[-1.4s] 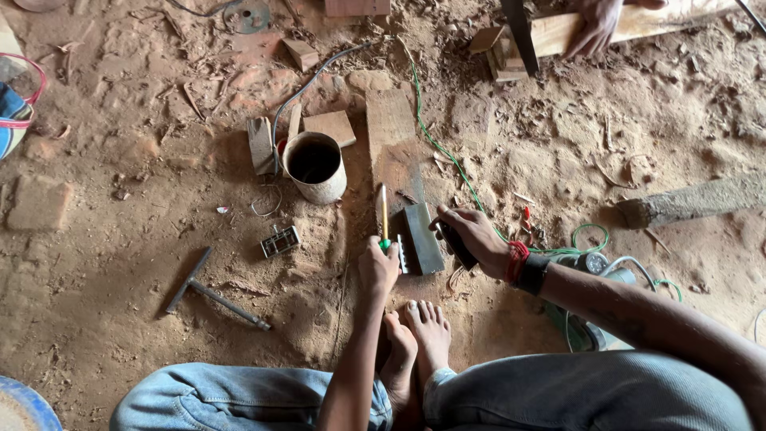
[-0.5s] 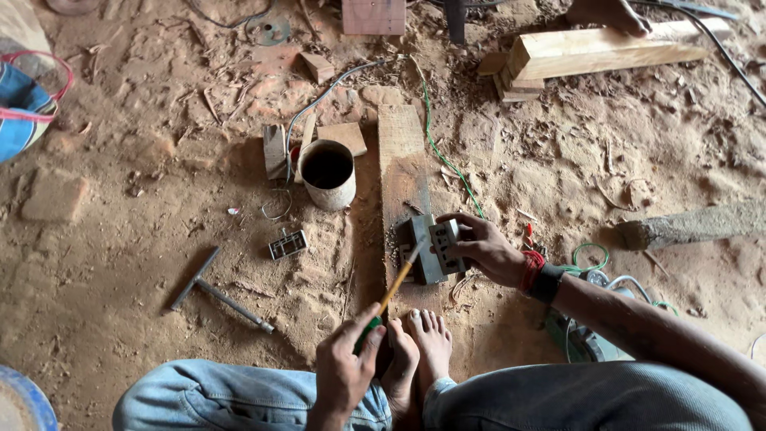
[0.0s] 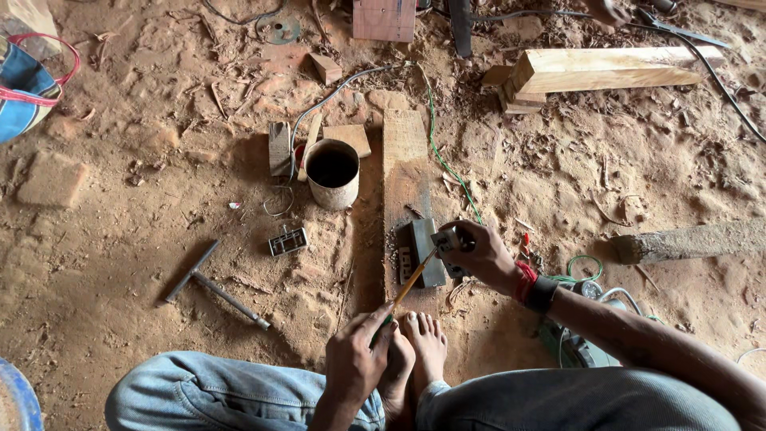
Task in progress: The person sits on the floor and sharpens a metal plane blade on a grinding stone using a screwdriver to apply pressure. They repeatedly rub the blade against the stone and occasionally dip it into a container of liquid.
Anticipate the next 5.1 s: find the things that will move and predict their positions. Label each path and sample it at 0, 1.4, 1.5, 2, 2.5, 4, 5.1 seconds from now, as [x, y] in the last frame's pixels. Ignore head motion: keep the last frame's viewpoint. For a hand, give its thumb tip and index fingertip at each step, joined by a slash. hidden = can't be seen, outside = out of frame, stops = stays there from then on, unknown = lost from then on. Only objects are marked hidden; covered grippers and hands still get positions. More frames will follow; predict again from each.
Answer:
green-handled screwdriver: [394, 306] [399, 313] [399, 313] [412, 323] [412, 321] [419, 306] [429, 314]
metal blade sharpening holder: [451, 249] [460, 228] [461, 231] [469, 226] [467, 229] [486, 217] [498, 205]
left hand: [390, 327]/[385, 302] [395, 329]/[397, 322] [387, 321]/[399, 325] [401, 343]/[399, 316] [409, 336]/[408, 311] [415, 321]/[418, 319] [408, 317]/[444, 325]
right hand: [444, 256]/[441, 233] [445, 231]/[447, 212] [445, 231]/[448, 213] [463, 223]/[467, 203] [459, 229]/[462, 210] [471, 225]/[477, 212] [475, 219]/[495, 203]

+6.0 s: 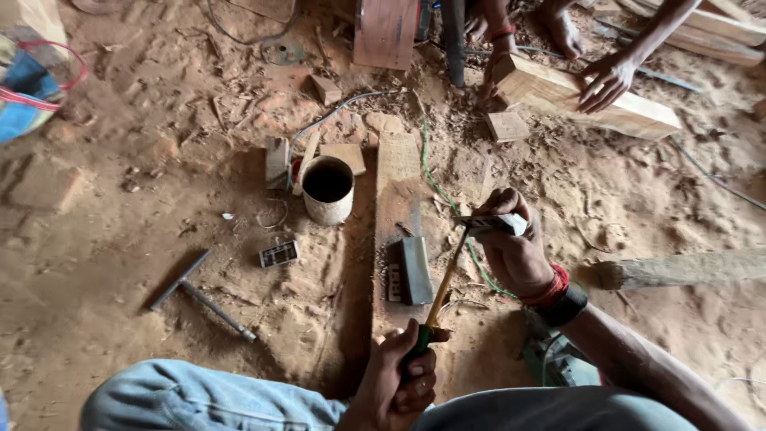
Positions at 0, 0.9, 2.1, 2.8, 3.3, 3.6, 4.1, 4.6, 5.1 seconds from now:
green-handled screwdriver: [429, 323] [410, 252] [464, 263] [434, 266] [463, 268] [459, 267] [425, 264] [384, 319] [383, 323]
metal blade sharpening holder: [496, 224] [456, 260] [480, 260] [472, 264] [468, 269] [469, 269] [462, 264] stops
left hand: [403, 318]/[438, 334] [441, 270]/[421, 262] [472, 280]/[460, 270] [451, 279]/[442, 268] [485, 301]/[455, 269] [479, 301]/[452, 243] [430, 280]/[420, 257] [378, 336]/[378, 316] [377, 340]/[380, 321]
right hand: [480, 235]/[498, 217] [457, 265]/[453, 244] [492, 226]/[471, 239] [483, 228]/[455, 243] [476, 236]/[451, 247] [478, 231]/[457, 245] [457, 255]/[446, 229] [460, 256]/[452, 237] [457, 260]/[447, 244]

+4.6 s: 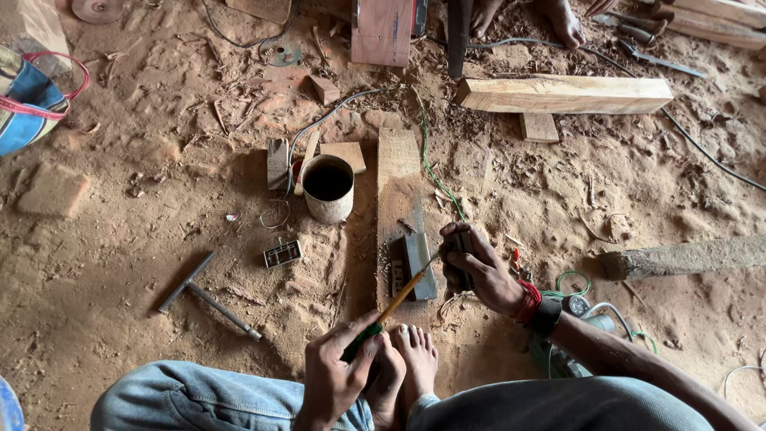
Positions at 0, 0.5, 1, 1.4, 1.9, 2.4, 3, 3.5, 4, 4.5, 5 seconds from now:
green-handled screwdriver: [379, 320] [379, 323] [377, 323] [365, 334] [364, 343] [363, 345] [366, 340] [378, 349] [400, 360] [401, 357] [396, 352]
metal blade sharpening holder: [460, 257] [456, 262] [455, 266] [443, 274] [442, 276] [440, 274] [443, 280] [449, 279] [468, 261] [464, 263] [457, 269]
left hand: [374, 336]/[373, 317] [374, 340]/[375, 321] [372, 343]/[376, 327] [342, 345]/[358, 336] [337, 351]/[353, 341] [344, 354]/[361, 355] [349, 354]/[355, 332] [373, 371]/[372, 361] [399, 374]/[403, 349] [394, 379]/[404, 354] [376, 364]/[394, 352]
right hand: [454, 255]/[445, 236] [450, 259]/[441, 243] [450, 265]/[439, 250] [444, 287]/[429, 266] [438, 288]/[427, 281] [440, 288]/[430, 276] [439, 292]/[428, 283] [442, 291]/[431, 281] [462, 252]/[450, 237] [458, 255]/[447, 240] [452, 271]/[439, 258]

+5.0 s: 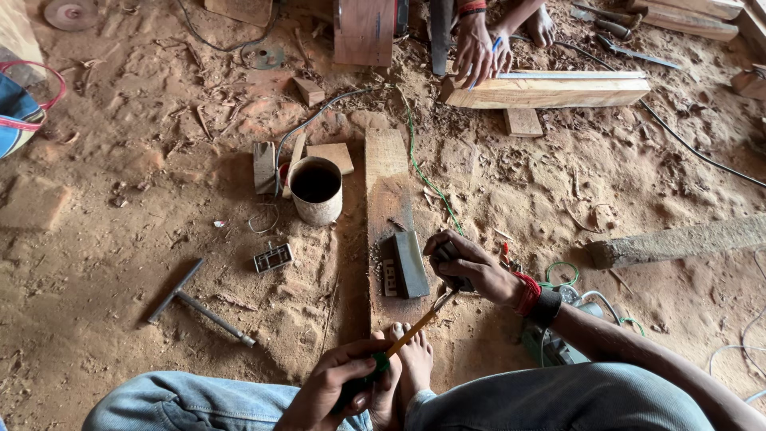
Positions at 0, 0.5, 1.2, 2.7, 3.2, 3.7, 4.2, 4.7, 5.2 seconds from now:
green-handled screwdriver: [390, 351] [390, 352] [388, 344] [397, 360] [396, 354] [368, 284] [381, 270] [377, 262] [400, 268]
metal blade sharpening holder: [448, 265] [447, 266] [449, 263] [448, 265] [446, 266] [463, 253] [456, 258] [450, 262] [441, 274]
planer blade with notched plate: [389, 278] [389, 278] [389, 278] [389, 278] [389, 278] [389, 278] [389, 278] [400, 265] [426, 274]
left hand: [370, 364]/[388, 350] [365, 359]/[386, 348] [383, 355]/[399, 344] [384, 371]/[401, 363] [394, 360]/[399, 352] [389, 293]/[376, 282] [391, 292]/[376, 257] [405, 268]/[396, 264] [414, 274]/[412, 263]
right hand: [443, 267]/[429, 254] [439, 272]/[425, 263] [441, 261]/[428, 251] [442, 258]/[429, 257] [438, 256]/[427, 258] [459, 232]/[444, 218] [457, 233]/[443, 239] [456, 243]/[442, 238] [446, 250]/[429, 249]

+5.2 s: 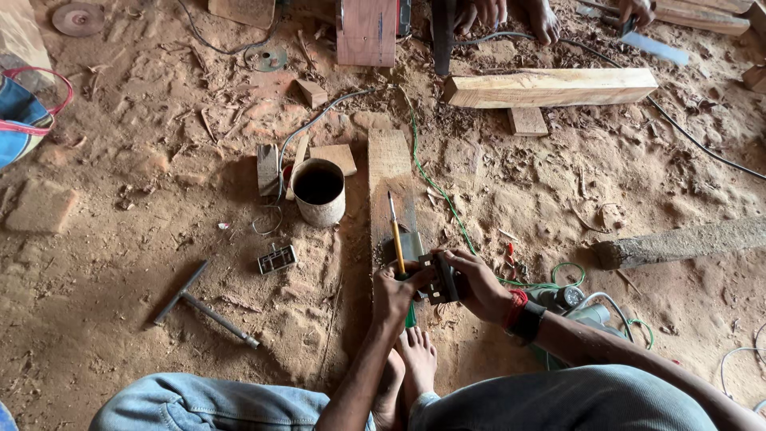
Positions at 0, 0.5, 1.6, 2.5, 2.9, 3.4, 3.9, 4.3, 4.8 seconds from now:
green-handled screwdriver: [402, 271] [413, 267] [377, 275] [417, 331] [397, 324] [407, 332] [411, 333] [409, 340] [419, 341]
metal blade sharpening holder: [443, 278] [449, 278] [455, 283] [466, 274] [460, 269] [455, 267] [453, 263] [474, 251] [473, 258]
left hand: [416, 277]/[414, 265] [429, 274]/[418, 254] [388, 291]/[372, 257] [415, 356]/[416, 328] [390, 340]/[387, 317] [401, 357]/[401, 335] [415, 355]/[402, 327] [411, 352]/[414, 336] [412, 357]/[417, 343]
right hand: [448, 253]/[430, 252] [463, 239]/[424, 253] [457, 243]/[433, 269] [470, 243]/[452, 258] [461, 252]/[451, 263] [453, 255]/[450, 269] [457, 246]/[451, 269] [484, 224]/[465, 239] [478, 232]/[457, 250]

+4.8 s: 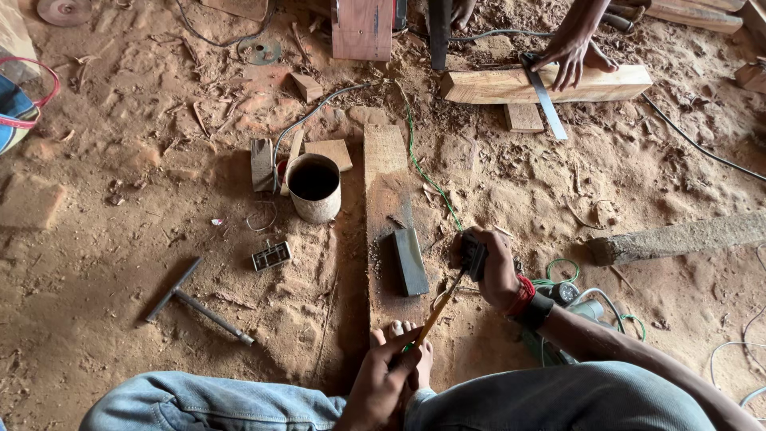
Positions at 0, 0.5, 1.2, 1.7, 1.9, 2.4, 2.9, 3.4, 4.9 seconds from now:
green-handled screwdriver: [419, 340] [415, 341] [413, 334] [329, 305] stops
metal blade sharpening holder: [473, 256] [471, 255] [468, 260] [458, 277] [447, 292] [441, 292] [429, 292] [411, 292] [369, 274]
left hand: [412, 355]/[417, 342] [402, 344]/[413, 330] [415, 354]/[418, 331] [326, 321]/[318, 307] [337, 312]/[324, 301] [396, 307]/[388, 289] [406, 306]/[394, 284] [381, 302]/[381, 286] [366, 289]/[355, 279]
right hand: [478, 229]/[457, 248] [478, 235]/[454, 251] [470, 235]/[452, 253] [453, 256]/[446, 249] [437, 279]/[436, 273] [428, 289]/[430, 282] [417, 295]/[419, 280] [400, 294]/[401, 279] [385, 308]/[389, 273]

